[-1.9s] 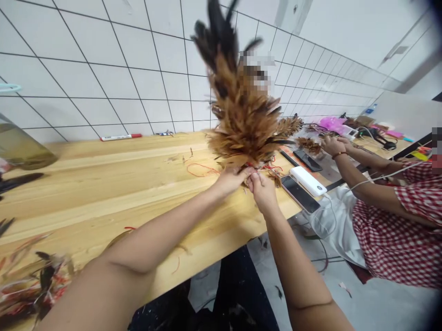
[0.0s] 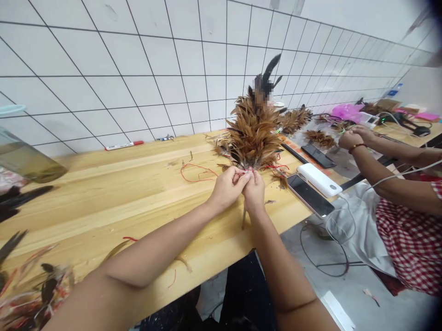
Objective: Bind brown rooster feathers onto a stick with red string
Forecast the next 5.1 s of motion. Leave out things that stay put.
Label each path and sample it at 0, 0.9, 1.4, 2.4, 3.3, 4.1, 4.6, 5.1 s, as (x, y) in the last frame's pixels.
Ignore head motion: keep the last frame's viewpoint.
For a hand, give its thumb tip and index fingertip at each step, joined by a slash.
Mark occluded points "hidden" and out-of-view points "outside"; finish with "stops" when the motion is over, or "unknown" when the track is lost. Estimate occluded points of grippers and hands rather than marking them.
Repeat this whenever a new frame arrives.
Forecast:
brown and black feather duster on a stick: (253, 129) (217, 121) (231, 122) (274, 116) (247, 126) (245, 119) (265, 104) (225, 128)
red binding string: (193, 173) (187, 171) (189, 172) (192, 177) (190, 182) (189, 181) (192, 182) (187, 186)
dark-tipped feather tuft: hidden hidden hidden (245, 180) (239, 165) (240, 167) hidden hidden
left hand: (247, 176)/(244, 177) (236, 169)/(234, 176) (241, 168)/(237, 176) (247, 175)/(250, 178) (254, 166)/(250, 169) (253, 167)/(248, 165) (266, 178)/(261, 179) (263, 172)/(261, 169)
right hand: (248, 169)/(244, 173) (237, 173)/(232, 176) (235, 173)/(236, 172) (269, 171)/(264, 169) (254, 174)/(255, 178) (251, 174)/(249, 177) (265, 173)/(265, 183) (259, 182)/(259, 183)

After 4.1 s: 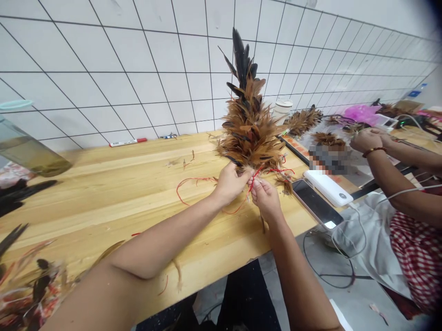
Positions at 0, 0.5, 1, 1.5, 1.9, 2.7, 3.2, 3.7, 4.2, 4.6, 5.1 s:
brown and black feather duster on a stick: (249, 120) (271, 103) (228, 128) (231, 121) (223, 117) (243, 110) (257, 108) (267, 105) (235, 102) (235, 117) (249, 130)
red binding string: (188, 182) (190, 183) (185, 187) (184, 188) (183, 190) (186, 188) (185, 190) (188, 189) (191, 197) (200, 223) (215, 219)
left hand: (255, 171)/(250, 169) (269, 185)/(263, 184) (266, 177)/(264, 174) (257, 179)/(255, 186) (258, 194)/(244, 205) (267, 184)/(263, 186) (258, 182)/(257, 181) (263, 179)/(259, 184) (261, 177)/(255, 179) (249, 181)/(245, 185) (241, 176)/(243, 181)
right hand: (252, 179)/(250, 181) (268, 178)/(267, 189) (261, 187)/(262, 187) (258, 190)/(248, 195) (264, 196)/(239, 203) (263, 184)/(260, 185) (262, 187)/(252, 189) (262, 181)/(257, 190) (247, 184)/(244, 181) (243, 179)/(241, 186) (246, 173)/(251, 182)

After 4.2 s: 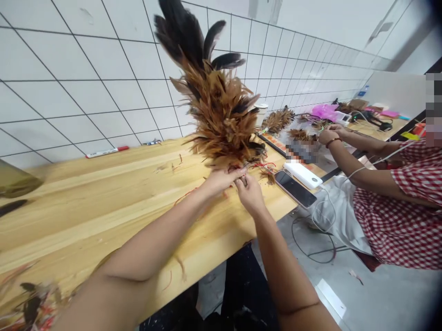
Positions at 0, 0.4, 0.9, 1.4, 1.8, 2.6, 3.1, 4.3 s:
brown and black feather duster on a stick: (218, 106) (219, 119) (232, 130) (299, 113) (254, 129) (216, 145) (217, 145) (246, 146)
red binding string: (185, 196) (197, 217) (209, 213) (220, 207) (209, 215) (212, 215) (211, 211) (209, 235)
small brown feather tuft: hidden hidden hidden (219, 178) (223, 180) (227, 177) (230, 177) hidden
left hand: (247, 169)/(242, 171) (237, 174)/(233, 179) (229, 171)/(231, 176) (211, 165)/(217, 163) (225, 179)/(225, 178) (228, 181)/(231, 183) (229, 180)/(232, 182) (254, 190)/(246, 200)
right hand: (236, 178)/(232, 176) (231, 173)/(230, 179) (234, 168)/(238, 176) (273, 174)/(279, 176) (250, 180)/(253, 183) (233, 188)/(232, 188) (233, 187)/(234, 189) (246, 177)/(248, 184)

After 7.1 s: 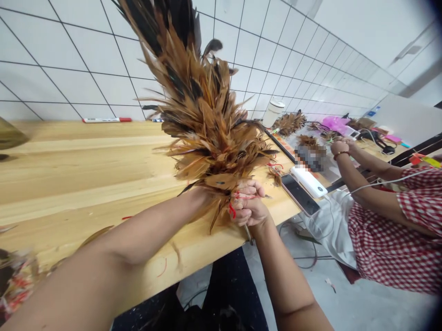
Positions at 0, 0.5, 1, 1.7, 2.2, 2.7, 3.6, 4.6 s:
brown and black feather duster on a stick: (204, 115) (251, 124) (252, 120) (228, 125) (239, 105) (242, 108) (233, 99) (192, 104)
red binding string: (233, 211) (196, 188) (190, 172) (186, 175) (189, 171) (192, 170) (200, 197) (207, 161)
right hand: (237, 202)/(243, 208) (246, 180)/(252, 188) unknown

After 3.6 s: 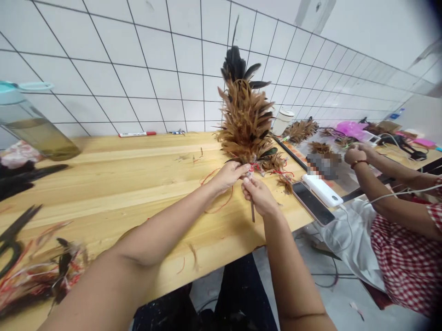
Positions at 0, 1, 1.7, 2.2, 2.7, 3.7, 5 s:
brown and black feather duster on a stick: (244, 115) (209, 121) (196, 114) (178, 126) (208, 129) (291, 112) (220, 126)
red binding string: (214, 202) (220, 170) (179, 185) (173, 190) (175, 187) (229, 194) (219, 213)
left hand: (254, 166)/(250, 176) (222, 170)/(216, 176) (224, 169)/(222, 169) (214, 164)/(216, 167) (222, 168)/(220, 177) (220, 160)/(225, 158) (234, 165)/(237, 169)
right hand: (243, 178)/(240, 182) (218, 170)/(214, 179) (222, 167)/(221, 175) (216, 176)/(214, 181) (221, 167)/(222, 181) (269, 157)/(269, 165) (238, 164)/(236, 174)

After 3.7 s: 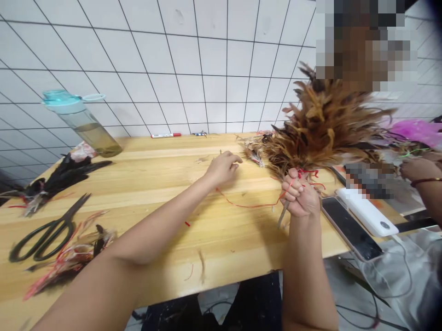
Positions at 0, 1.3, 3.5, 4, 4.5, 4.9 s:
brown and black feather duster on a stick: (328, 115) (238, 130) (232, 133) (272, 120) (266, 125) (237, 130)
red binding string: (243, 205) (231, 224) (232, 228) (233, 219) (209, 179) (208, 182)
left hand: (237, 166)/(243, 164) (252, 173)/(254, 178) (254, 173)/(258, 171) (263, 179)/(261, 180) (260, 178)/(260, 184) (266, 173)/(266, 172)
right hand: (294, 168)/(293, 177) (256, 173)/(254, 183) (257, 177)/(255, 189) (272, 171)/(266, 181) unknown

